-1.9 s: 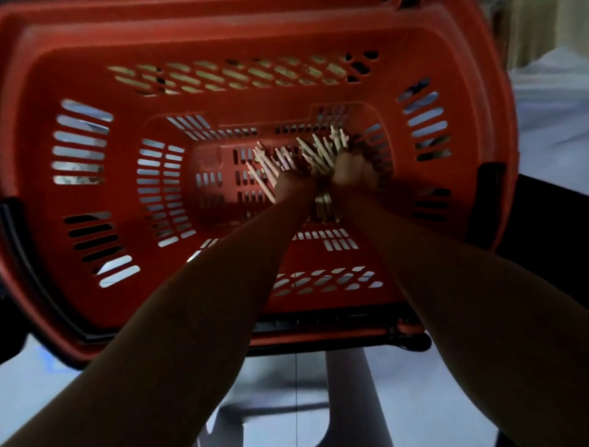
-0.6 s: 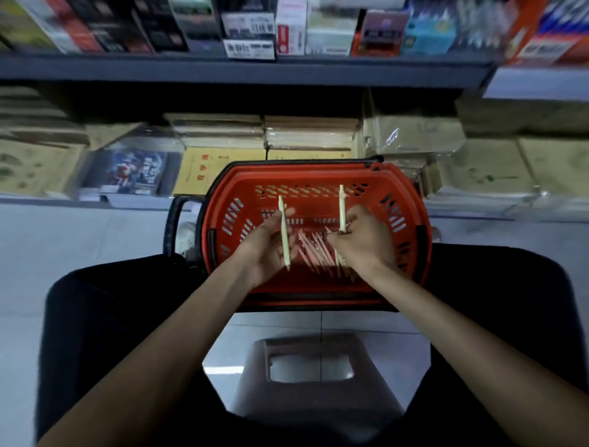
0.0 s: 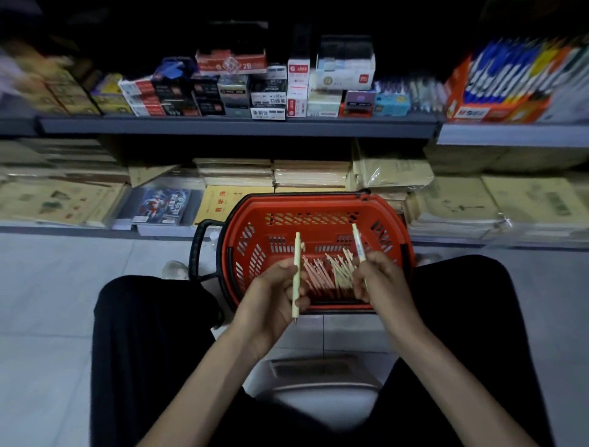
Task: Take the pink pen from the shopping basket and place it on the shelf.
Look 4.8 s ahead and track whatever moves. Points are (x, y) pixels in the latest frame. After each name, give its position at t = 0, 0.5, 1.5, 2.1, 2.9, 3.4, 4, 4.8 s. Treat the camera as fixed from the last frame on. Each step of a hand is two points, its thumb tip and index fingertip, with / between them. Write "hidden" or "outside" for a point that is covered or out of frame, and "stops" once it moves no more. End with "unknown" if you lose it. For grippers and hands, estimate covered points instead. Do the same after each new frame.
pale yellow pen: (296, 276) (286, 269) (293, 116) outside outside outside outside hidden
pale yellow pen: (362, 257) (347, 270) (368, 68) hidden outside outside outside outside
left hand: (299, 274)/(299, 268) (286, 266)/(298, 264) (283, 114)/(308, 112) outside outside outside outside outside
right hand: (359, 269)/(354, 273) (345, 269)/(338, 273) (297, 62)/(301, 58) outside outside outside outside outside

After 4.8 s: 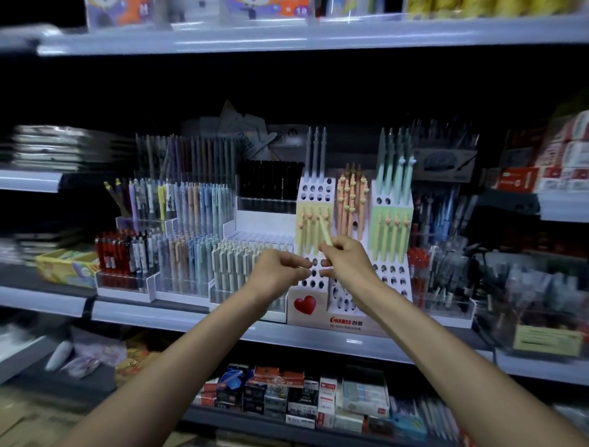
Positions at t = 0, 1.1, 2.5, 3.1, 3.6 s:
pale yellow pen: (328, 240) (312, 228) (309, 239) hidden hidden
left hand: (304, 274)/(307, 268) (313, 226)/(310, 227) (294, 248)/(297, 254) (313, 265)/(286, 246) (326, 404)/(287, 327)
right hand: (323, 243)/(323, 252) (308, 222)/(312, 217) (313, 242)/(311, 239) (336, 263)/(356, 236) (358, 406)/(400, 325)

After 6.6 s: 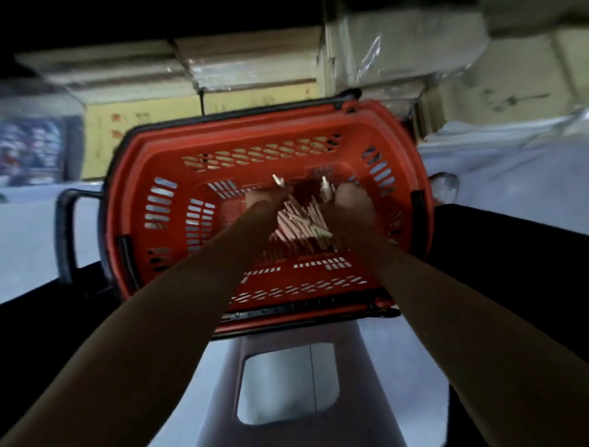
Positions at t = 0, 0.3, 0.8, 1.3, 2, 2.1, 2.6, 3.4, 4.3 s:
pale yellow pen: (282, 186) (241, 208) (97, 327) (111, 379) (137, 388) (132, 391) (38, 435) hidden hidden
pale yellow pen: (327, 194) (328, 201) (325, 333) (293, 360) (274, 370) (269, 373) (250, 437) hidden hidden
left hand: (292, 188)/(284, 192) (247, 187)/(248, 186) (91, 322)/(140, 308) (106, 384)/(153, 354) (142, 389)/(169, 394) (139, 391)/(165, 401) outside/(86, 421) unknown
right hand: (328, 197)/(336, 199) (320, 197)/(330, 196) (324, 316)/(307, 335) (278, 366)/(277, 370) (280, 359)/(240, 360) (274, 362)/(234, 364) (173, 434)/(144, 433) unknown

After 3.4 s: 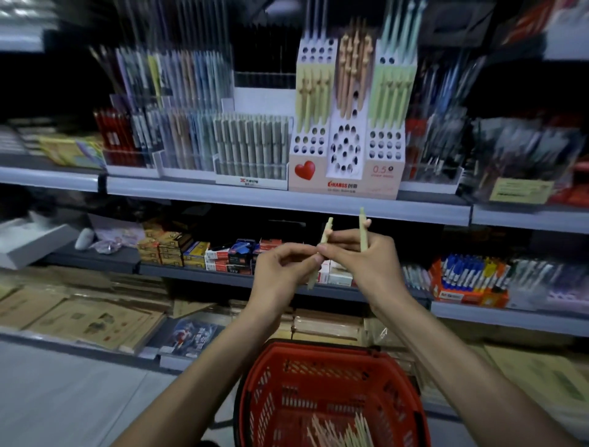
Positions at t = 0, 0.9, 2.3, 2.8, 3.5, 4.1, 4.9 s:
pale yellow pen: (321, 249) (317, 88) (317, 102) hidden hidden hidden hidden
pale yellow pen: (364, 241) (348, 57) (344, 93) (347, 120) (327, 84) (325, 109) (325, 105)
left hand: (318, 262)/(317, 257) (316, 92)/(314, 93) (312, 110)/(311, 118) (334, 129)/(334, 132) (324, 95)/(322, 98) (325, 114)/(321, 123) (316, 120)/(316, 127)
right hand: (319, 252)/(328, 243) (318, 81)/(325, 77) (324, 103)/(335, 96) (343, 119)/(347, 111) (320, 86)/(328, 76) (323, 110)/(328, 102) (328, 113)/(328, 112)

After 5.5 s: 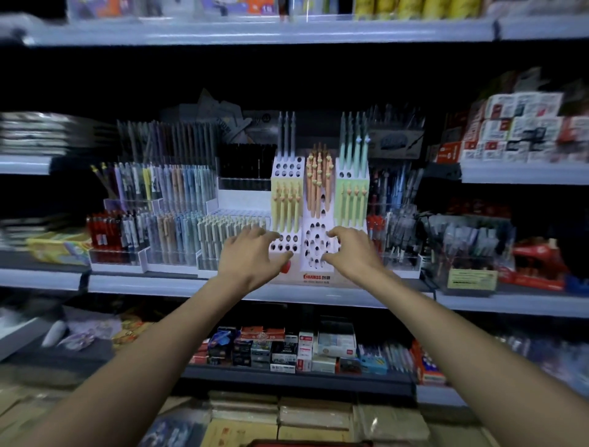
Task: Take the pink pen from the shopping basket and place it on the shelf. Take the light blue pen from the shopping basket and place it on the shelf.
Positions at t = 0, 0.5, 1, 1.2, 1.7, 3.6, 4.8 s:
left hand: (289, 251)/(277, 234) (304, 367)/(288, 308) outside/(299, 413) outside outside outside outside
right hand: (323, 255)/(330, 231) (336, 377)/(366, 319) outside/(367, 429) outside outside outside outside

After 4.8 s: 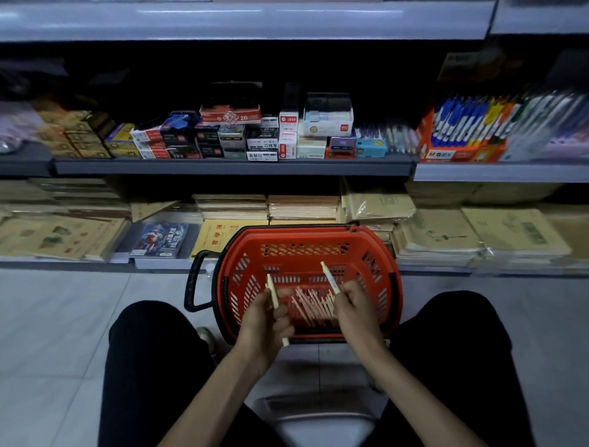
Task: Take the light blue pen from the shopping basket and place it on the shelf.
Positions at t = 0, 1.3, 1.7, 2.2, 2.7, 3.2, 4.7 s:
pale yellow pen: (277, 309) (278, 279) (294, 181) outside outside outside outside
pale yellow pen: (336, 288) (346, 262) (345, 166) outside outside outside outside
left hand: (271, 290)/(292, 294) (276, 275)/(287, 280) (292, 190)/(303, 177) (262, 16)/(267, 5) outside outside outside
right hand: (339, 295)/(338, 302) (340, 268)/(331, 277) (298, 162)/(302, 157) outside outside outside outside

